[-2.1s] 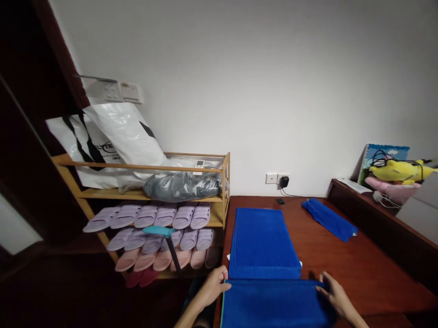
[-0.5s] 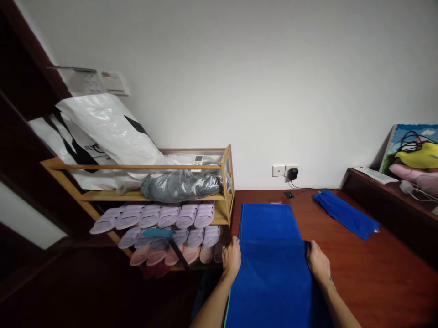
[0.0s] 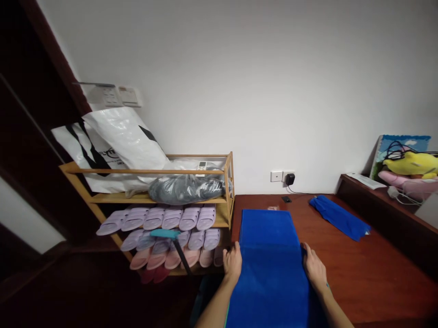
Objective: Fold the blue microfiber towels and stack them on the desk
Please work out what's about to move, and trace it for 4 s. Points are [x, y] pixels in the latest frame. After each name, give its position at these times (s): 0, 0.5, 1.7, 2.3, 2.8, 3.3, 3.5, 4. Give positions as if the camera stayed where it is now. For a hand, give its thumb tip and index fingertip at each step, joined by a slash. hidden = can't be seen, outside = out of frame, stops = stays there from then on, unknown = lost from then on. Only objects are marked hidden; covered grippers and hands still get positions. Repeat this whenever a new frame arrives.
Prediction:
blue towel with green trim: [274, 286] [283, 303] [291, 302] [290, 292] [278, 262] [274, 263] [275, 260] [270, 263]
left hand: [236, 251]/[238, 245] [234, 256]/[238, 258] [204, 266]/[206, 261] [210, 248]/[210, 245] [237, 215]/[233, 218] [243, 217]/[242, 213] [262, 231]/[262, 220] [249, 238]/[248, 227]
right hand: [308, 255]/[304, 245] [322, 265]/[319, 267] [399, 274]/[395, 267] [386, 251]/[382, 247] [321, 218]/[322, 221] [296, 220]/[300, 218] [270, 231]/[272, 221] [288, 236]/[293, 227]

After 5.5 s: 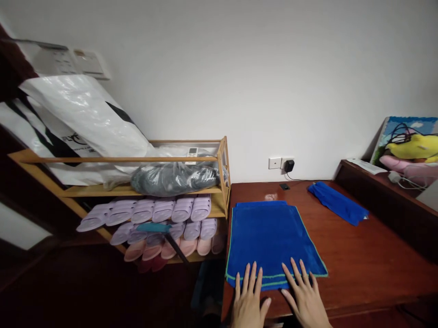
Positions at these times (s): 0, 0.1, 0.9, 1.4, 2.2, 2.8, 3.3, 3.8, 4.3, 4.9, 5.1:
blue towel with green trim: [270, 239] [269, 238] [265, 216] [264, 202] stops
folded blue towel stack: [267, 286] [267, 286] [265, 252] [265, 230] [271, 229] [271, 229] hidden hidden hidden hidden hidden
plain blue microfiber towel: [338, 203] [338, 203] [338, 203] [338, 203] [338, 203] [329, 220] [321, 271] [298, 301] [289, 316] [281, 310] [277, 309]
left hand: [265, 300]/[263, 269] [265, 301]/[262, 270] [260, 262]/[254, 243] [257, 238]/[253, 224] [257, 238]/[257, 225] [257, 237]/[256, 225] [267, 262]/[272, 245] [274, 301]/[281, 280] [275, 312]/[277, 286] [241, 301]/[248, 285] [237, 297]/[241, 277]
right hand: [284, 292]/[283, 266] [283, 293]/[284, 267] [278, 262]/[278, 243] [274, 237]/[274, 225] [339, 223]/[351, 219] [327, 251]/[328, 251] [320, 264]/[322, 248] [308, 278]/[302, 271] [283, 288]/[279, 283] [303, 283]/[295, 258] [304, 276]/[300, 258]

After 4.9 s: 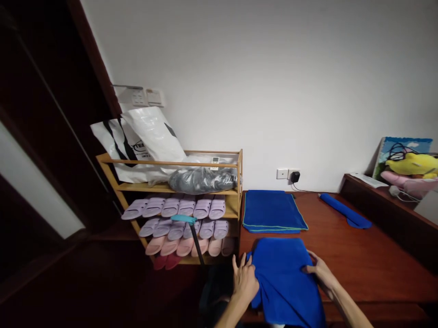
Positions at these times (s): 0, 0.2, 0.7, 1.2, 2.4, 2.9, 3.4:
plain blue microfiber towel: [285, 278] [283, 281] [278, 282] [284, 280] [298, 275] [299, 274] [310, 279]
left hand: [253, 279]/[258, 270] [250, 276]/[252, 263] [268, 286]/[269, 264] [270, 284]/[269, 264] [262, 270]/[263, 252] [261, 271]/[260, 253] [258, 259]/[258, 252]
right hand: [304, 267]/[299, 250] [307, 266]/[303, 253] [294, 275]/[294, 267] [318, 264]/[312, 264] [338, 255]/[343, 254] unknown

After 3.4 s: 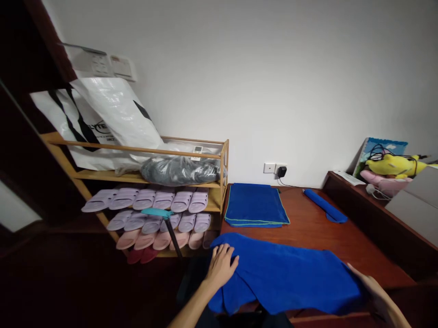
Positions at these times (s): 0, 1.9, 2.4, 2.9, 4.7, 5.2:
plain blue microfiber towel: [286, 276] [280, 261] [279, 260] [279, 259] [281, 257] [282, 254]
left hand: [236, 256]/[237, 249] [211, 243]/[214, 236] [221, 230]/[217, 233] [221, 224]/[218, 229] [225, 259]/[223, 242] [234, 272]/[237, 252]

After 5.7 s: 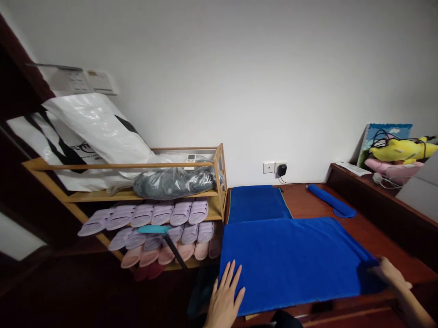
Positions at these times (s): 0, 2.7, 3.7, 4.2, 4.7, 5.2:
plain blue microfiber towel: [293, 261] [317, 270] [271, 245] [267, 252] [265, 248] [271, 260]
left hand: [239, 287]/[241, 265] [266, 203]/[265, 200] [219, 207]/[218, 203] [217, 216]/[218, 204] [218, 212]/[216, 210] [211, 233]/[206, 228]
right hand: [372, 259]/[374, 260] [412, 242]/[401, 227] [332, 209]/[327, 203] [327, 212]/[320, 203] [331, 213]/[325, 209] [351, 219]/[346, 212]

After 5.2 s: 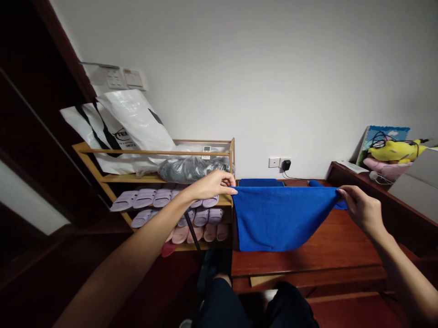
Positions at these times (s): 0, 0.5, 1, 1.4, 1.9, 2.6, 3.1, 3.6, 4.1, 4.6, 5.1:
plain blue microfiber towel: [281, 217] [284, 232] [290, 234] [278, 242] [266, 236] [263, 234] [265, 236] [266, 241] stops
left hand: [240, 194]/[236, 192] [239, 208]/[235, 202] [230, 217]/[226, 217] [234, 210]/[228, 211] [242, 196]/[238, 200] [256, 212]/[257, 204] [253, 219]/[252, 206] [258, 244]/[255, 228] stops
right hand: [340, 192]/[338, 191] [345, 202]/[344, 200] [369, 218]/[365, 209] [335, 208]/[335, 214] [294, 199]/[298, 204] [265, 213]/[265, 206] [274, 219]/[278, 210] [270, 239]/[271, 226] stops

